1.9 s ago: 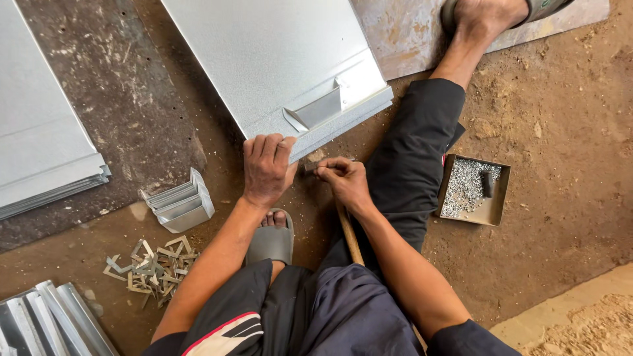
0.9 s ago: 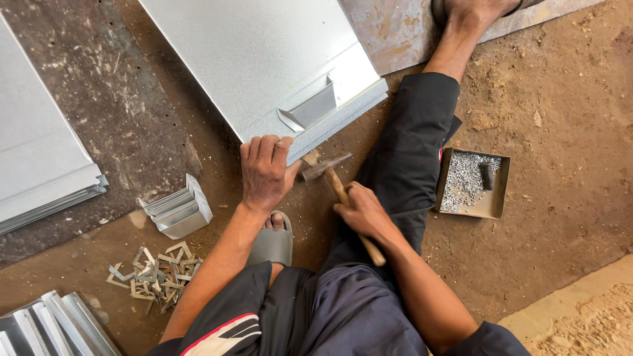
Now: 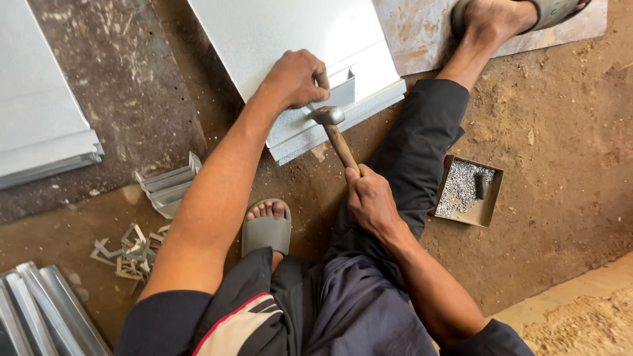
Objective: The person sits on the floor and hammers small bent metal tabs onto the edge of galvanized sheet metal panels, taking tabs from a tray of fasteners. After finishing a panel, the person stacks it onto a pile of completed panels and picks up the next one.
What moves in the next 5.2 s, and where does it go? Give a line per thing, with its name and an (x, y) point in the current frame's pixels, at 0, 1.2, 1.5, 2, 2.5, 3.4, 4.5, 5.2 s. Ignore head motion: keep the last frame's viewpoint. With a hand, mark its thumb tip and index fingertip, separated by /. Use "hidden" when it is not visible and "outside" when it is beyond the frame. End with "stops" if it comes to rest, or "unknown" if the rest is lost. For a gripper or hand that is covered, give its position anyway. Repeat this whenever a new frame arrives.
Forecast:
wooden-handled hammer: (341, 148) (333, 148) (330, 151) (332, 190) (348, 188) (348, 188) (341, 179) (342, 143)
galvanized sheet metal panel: (295, 54) (290, 48) (293, 52) (289, 57) (297, 58) (291, 42) (293, 46) (300, 54)
left hand: (324, 99)/(324, 92) (321, 101)/(320, 92) (321, 100)/(320, 91) (320, 99)/(317, 85) (320, 97)/(316, 85) (301, 151)/(305, 128) (303, 150)/(316, 128) (306, 153)/(314, 130)
right hand: (348, 175)/(357, 191) (341, 177)/(347, 193) (332, 167)/(343, 184) (324, 200)/(338, 205) (450, 201)/(454, 198) (463, 183)/(464, 182) (340, 206)/(351, 199) (355, 171)/(360, 187)

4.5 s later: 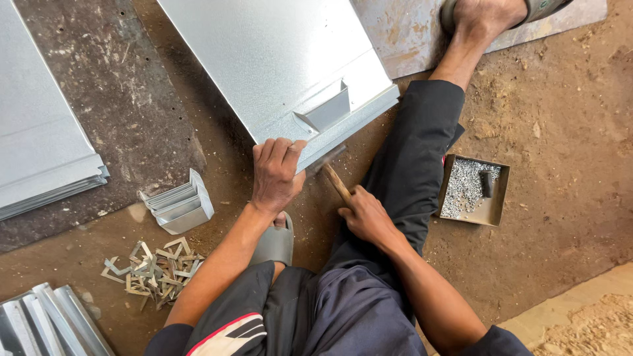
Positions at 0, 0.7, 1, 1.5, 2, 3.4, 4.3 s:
wooden-handled hammer: (339, 187) (331, 152) (325, 150) (341, 159) (345, 149) (358, 205) (323, 187)
galvanized sheet metal panel: (277, 61) (286, 67) (285, 67) (287, 73) (282, 60) (279, 58) outside
left hand: (296, 161)/(306, 139) (300, 164)/(305, 141) (296, 164)/(302, 140) (298, 166)/(303, 141) (293, 161)/(299, 139) (309, 147)/(300, 119) outside
right hand: (341, 213)/(351, 206) (348, 179)/(355, 194) (341, 176)/(351, 193) (347, 180)/(350, 190) (362, 187)/(351, 201) (352, 226)/(368, 244) (331, 197)/(332, 206)

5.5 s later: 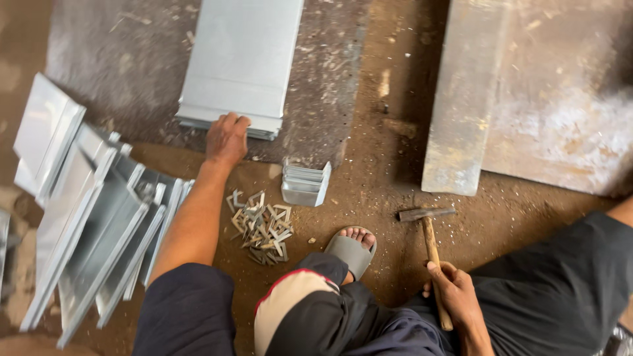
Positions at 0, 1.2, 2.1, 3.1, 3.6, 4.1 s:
galvanized sheet metal panel: (242, 54) (296, 28) (441, 125) (443, 117) (440, 112) (441, 111)
left hand: (245, 128)/(249, 122) (244, 69)/(240, 64) (367, 183)/(365, 174) (436, 167)/(438, 163) (445, 169)/(445, 168) (443, 169)/(443, 167)
right hand: (430, 265)/(424, 267) (445, 257)/(456, 249) (494, 216)/(484, 217) (466, 268)/(472, 263) (561, 351)/(577, 348) outside

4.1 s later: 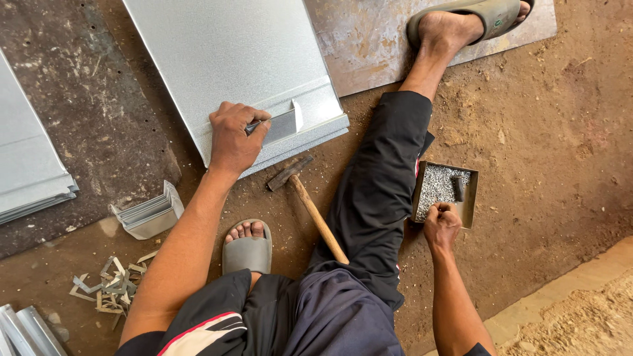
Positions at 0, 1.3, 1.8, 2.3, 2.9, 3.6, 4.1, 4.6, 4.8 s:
wooden-handled hammer: (311, 206) (311, 206) (311, 206) (311, 206) (338, 211) (325, 170) (334, 166) (318, 157) (350, 180)
galvanized sheet metal panel: (235, 67) (237, 76) (231, 85) (239, 85) (229, 94) (236, 97) (234, 92) (227, 83) (235, 96)
bent metal handle bracket: (277, 125) (284, 122) (277, 127) (270, 111) (279, 129) stops
left hand: (268, 124)/(267, 121) (282, 139)/(280, 107) (267, 146)/(272, 113) (268, 152)/(261, 97) (269, 156)/(272, 119) (298, 150)/(273, 117) stops
right hand: (433, 205)/(430, 207) (317, 156)/(318, 149) (302, 164)/(302, 161) (306, 153)/(314, 143) (345, 235)/(345, 236) (330, 191)/(337, 210) (343, 194)/(339, 223) (325, 187)/(325, 210) (330, 197)/(330, 211)

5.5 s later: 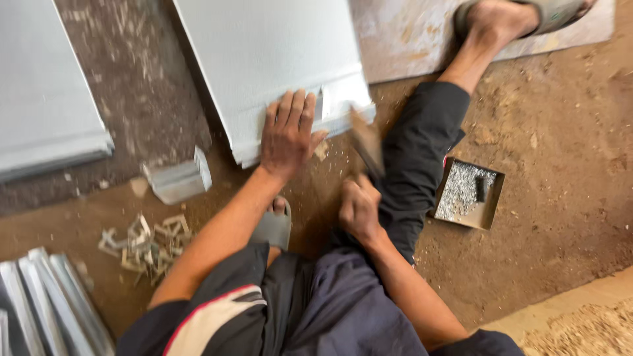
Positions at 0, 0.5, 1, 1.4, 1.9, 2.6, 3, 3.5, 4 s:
wooden-handled hammer: (363, 158) (367, 135) (362, 138) (365, 182) (343, 188) (354, 138) (336, 189) (338, 195) (338, 195)
galvanized sheet metal panel: (272, 61) (269, 61) (271, 61) (272, 61) (264, 58) (268, 65) (262, 61) (261, 64) (259, 59)
bent metal handle bracket: (316, 106) (315, 109) (305, 115) (303, 115) (310, 109) (307, 113) (308, 109) stops
left hand: (325, 133)/(310, 95) (327, 134)/(309, 94) (310, 104)/(307, 106) (309, 106)/(311, 98) (314, 145)/(306, 98) (306, 138)/(304, 99) (314, 144)/(305, 98) (291, 134)/(306, 97) (311, 144)/(309, 96)
right hand: (352, 178)/(351, 191) (367, 164)/(357, 190) (363, 147)/(355, 167) (362, 192)/(364, 215) (337, 204)/(345, 215) (358, 146)/(359, 174) (333, 201)/(348, 210) (445, 201)/(453, 196) (469, 191)/(466, 199)

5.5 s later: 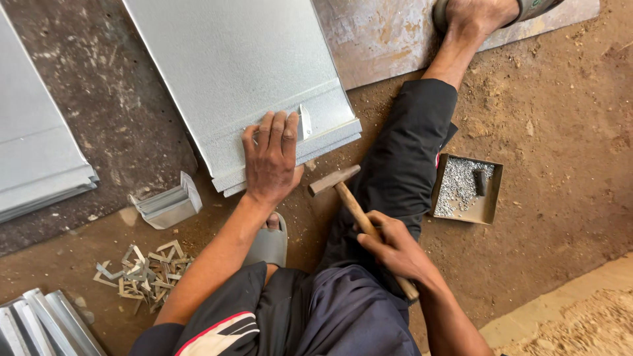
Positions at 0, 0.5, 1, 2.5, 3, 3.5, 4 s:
wooden-handled hammer: (356, 213) (339, 154) (348, 160) (370, 162) (366, 201) (338, 202) (338, 202)
galvanized sheet metal panel: (239, 79) (243, 81) (247, 86) (246, 80) (241, 74) (256, 67) (258, 64)
bent metal handle bracket: (299, 124) (299, 124) (298, 125) (299, 124) (298, 123) (315, 109) (295, 116)
left hand: (294, 155)/(291, 116) (299, 155)/(292, 115) (292, 151)/(292, 114) (290, 148)/(291, 114) (294, 150)/(292, 114) (301, 132)/(310, 97) (288, 166)/(267, 135)
right hand: (359, 237)/(361, 231) (347, 182)/(352, 202) (343, 178)/(345, 197) (349, 194)/(344, 206) (355, 220)/(361, 233) (453, 186)/(462, 180) (453, 188)/(456, 190)

